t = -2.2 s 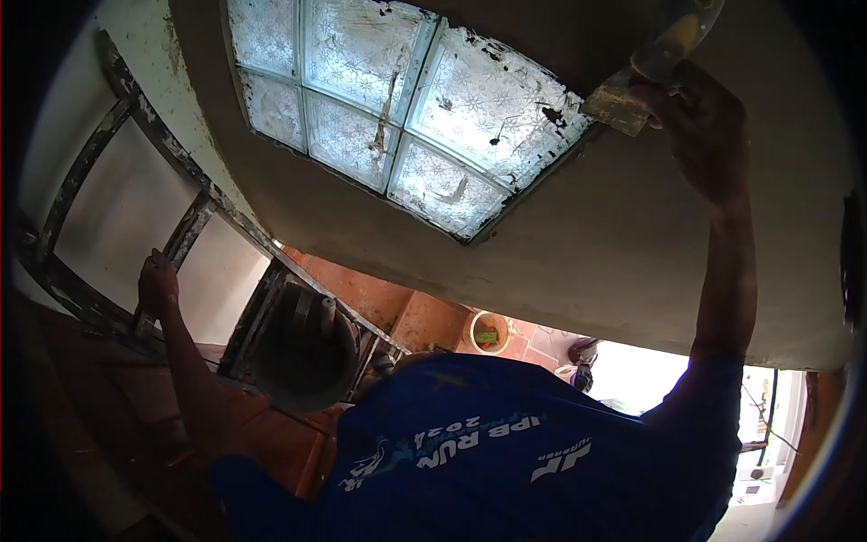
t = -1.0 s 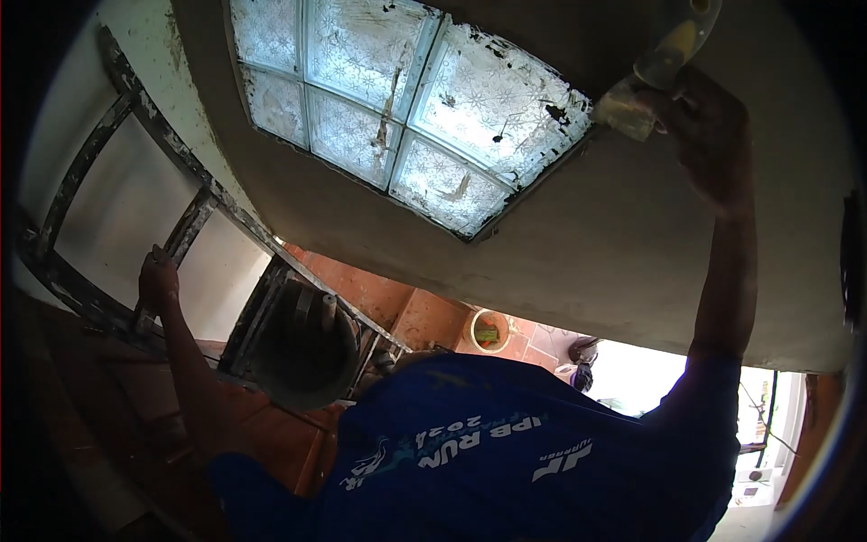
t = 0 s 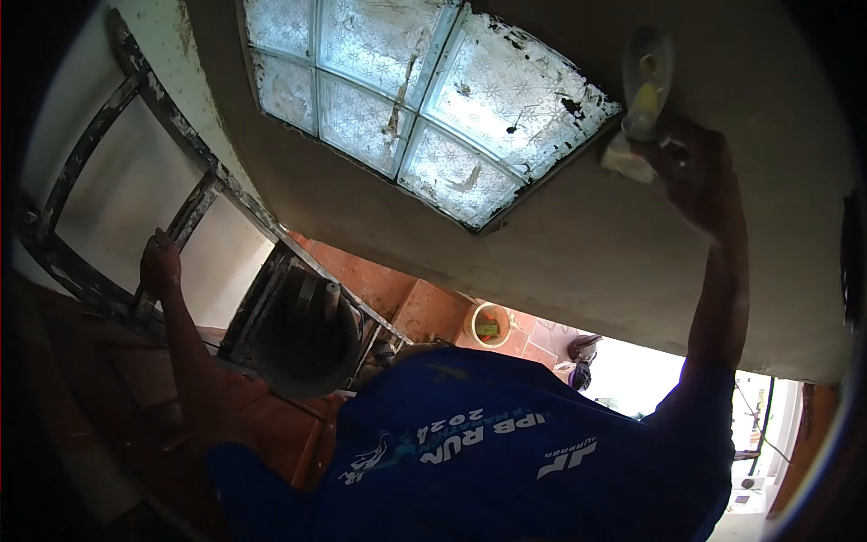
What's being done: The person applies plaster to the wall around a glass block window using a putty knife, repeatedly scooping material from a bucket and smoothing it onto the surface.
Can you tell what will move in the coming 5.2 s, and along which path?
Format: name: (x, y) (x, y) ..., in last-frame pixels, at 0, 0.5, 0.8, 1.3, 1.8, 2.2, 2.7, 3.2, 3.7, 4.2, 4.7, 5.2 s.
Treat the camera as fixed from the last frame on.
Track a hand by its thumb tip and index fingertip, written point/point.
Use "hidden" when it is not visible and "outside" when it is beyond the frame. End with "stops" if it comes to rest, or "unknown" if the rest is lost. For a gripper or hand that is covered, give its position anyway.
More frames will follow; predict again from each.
putty knife with gray and yellow handle: (639, 125) (637, 134) (607, 152) (591, 177) (573, 186) (541, 207) (519, 213) (512, 227) (512, 226) (499, 228) (483, 260) (368, 297)
right hand: (640, 133)/(642, 119) (628, 146)/(637, 140) (609, 164)/(617, 156) (591, 186)/(590, 171) (560, 200)/(558, 190) (536, 219)/(535, 216) (522, 221)/(522, 214) (520, 234)/(519, 230) (511, 236)/(512, 230) (499, 237)/(505, 237) (478, 269)/(483, 258) (360, 313)/(357, 296)

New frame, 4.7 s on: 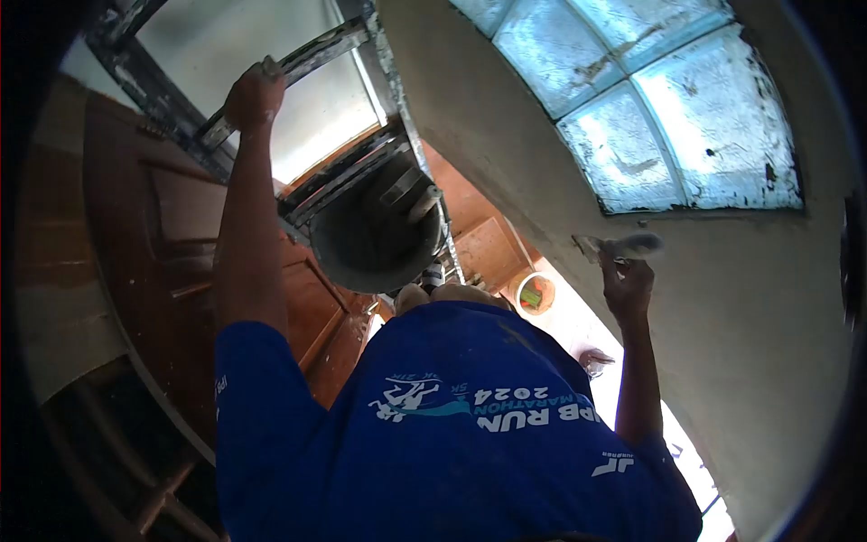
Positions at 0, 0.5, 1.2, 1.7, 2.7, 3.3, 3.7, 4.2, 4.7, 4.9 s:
putty knife with gray and yellow handle: (610, 248) (484, 224) (360, 224) (361, 231) (424, 219) (377, 237) (361, 224) (460, 205) (638, 283) (650, 271)
right hand: (601, 254)/(610, 247) (468, 236)/(471, 216) (354, 228)/(353, 216) (353, 236)/(355, 224) (456, 213)/(441, 210) (370, 239)/(375, 229) (359, 224)/(363, 220) (490, 244)/(468, 220) (635, 299)/(636, 290) (654, 279)/(654, 276)

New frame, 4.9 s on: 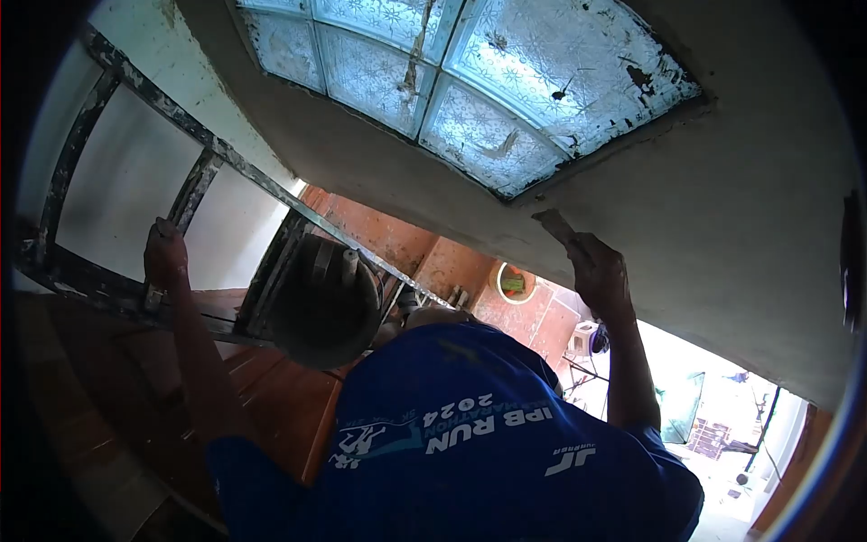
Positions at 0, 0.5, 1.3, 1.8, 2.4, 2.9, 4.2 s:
putty knife with gray and yellow handle: (568, 240) (566, 221) (568, 224) (564, 219) (572, 227) (404, 301) (335, 302)
right hand: (575, 246)/(575, 242) (574, 228)/(576, 225) (574, 231)/(579, 240) (568, 221)/(573, 226) (575, 232)/(577, 232) (411, 318)/(399, 283) (346, 309)/(336, 299)

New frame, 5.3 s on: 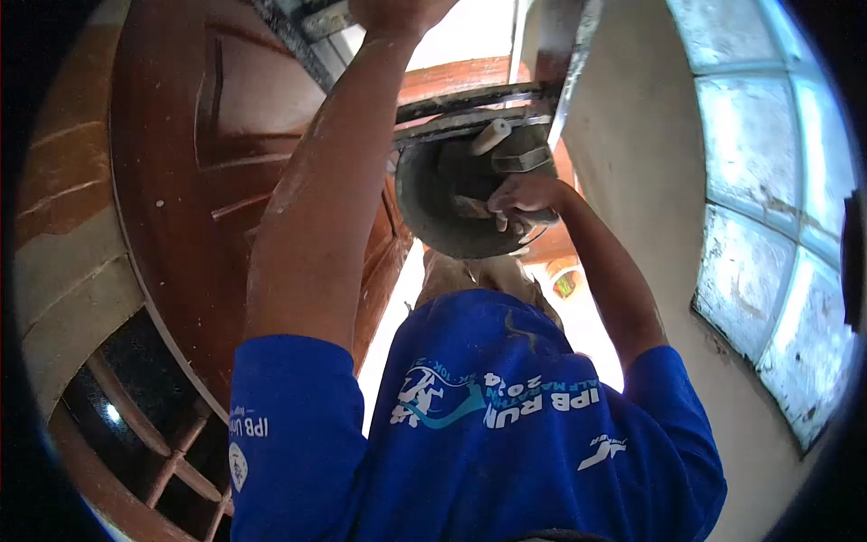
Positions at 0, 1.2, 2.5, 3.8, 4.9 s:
putty knife with gray and yellow handle: (499, 211) (692, 356) (706, 385) (652, 350) (704, 387)
right hand: (493, 210)/(500, 222) (690, 361)/(688, 364) (705, 393)/(698, 402) (658, 347)/(649, 349) (700, 390)/(693, 392)

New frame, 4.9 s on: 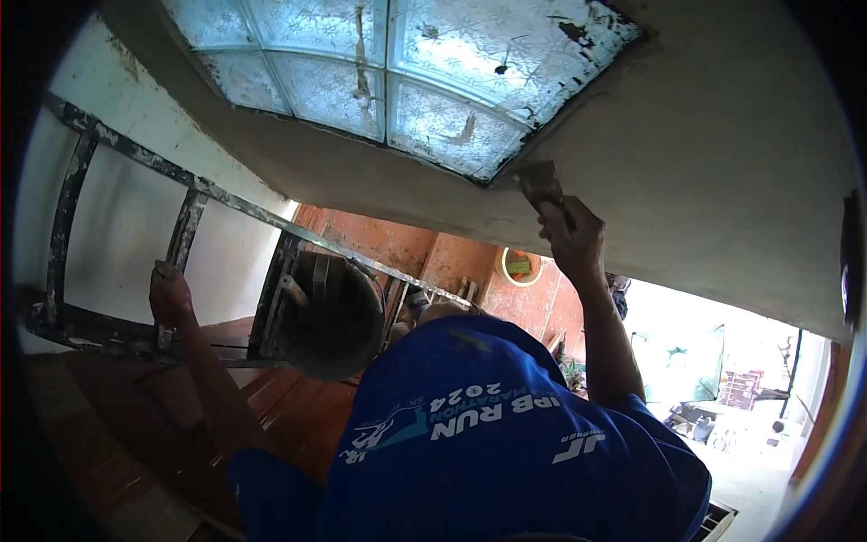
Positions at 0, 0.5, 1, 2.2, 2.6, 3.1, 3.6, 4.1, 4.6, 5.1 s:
putty knife with gray and yellow handle: (550, 201) (552, 224) (579, 186) (523, 208) (474, 252) (360, 303) (340, 330) (377, 279) (629, 167) (650, 148)
left hand: (161, 260)/(164, 269) (164, 254)/(167, 266) (195, 209)/(176, 198) (217, 174)/(175, 166) (218, 172)/(174, 163) (218, 175)/(173, 167) (218, 178)/(177, 167) (217, 179)/(183, 164) (492, 201)/(491, 170) (634, 203)/(639, 135)
right hand: (548, 208)/(552, 215) (556, 223)/(549, 220) (588, 190)/(576, 165) (521, 198)/(525, 194) (479, 267)/(476, 246) (376, 313)/(361, 297) (352, 332)/(356, 330) (395, 287)/(390, 282) (638, 212)/(655, 169) (665, 186)/(673, 142)

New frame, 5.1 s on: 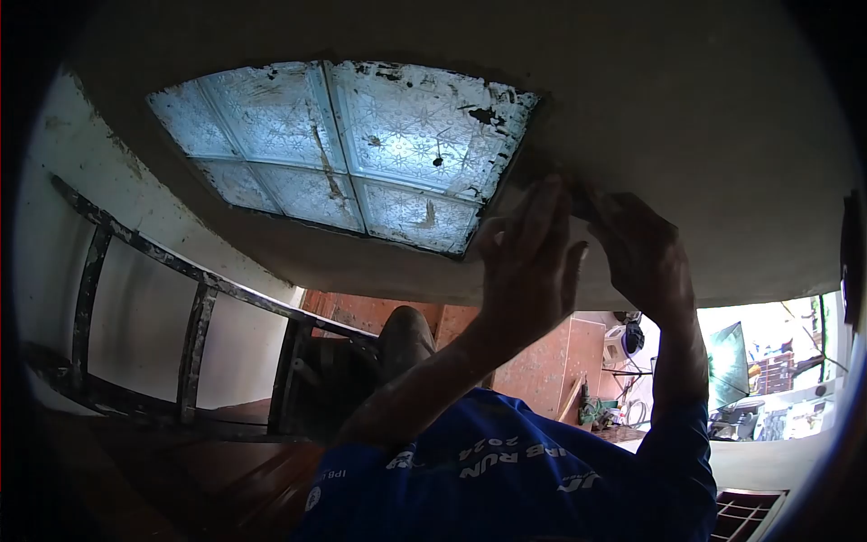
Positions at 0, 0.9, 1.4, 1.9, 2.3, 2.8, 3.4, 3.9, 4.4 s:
putty knife with gray and yellow handle: (576, 199) (602, 171) (609, 138) (631, 149) (579, 155) (546, 211) (558, 197) (566, 186) (587, 199)
left hand: (575, 253)/(561, 191) (602, 245)/(591, 173) (616, 223)/(599, 141) (621, 241)/(617, 161) (549, 226)/(574, 163) (519, 265)/(536, 218) (531, 264)/(546, 208) (549, 258)/(555, 196) (570, 274)/(573, 215)
right hand: (599, 228)/(592, 188) (629, 202)/(621, 159) (641, 169)/(631, 120) (632, 209)/(652, 154) (563, 209)/(598, 165) (527, 255)/(556, 219) (539, 245)/(567, 209) (589, 207)/(582, 172) (596, 237)/(609, 196)

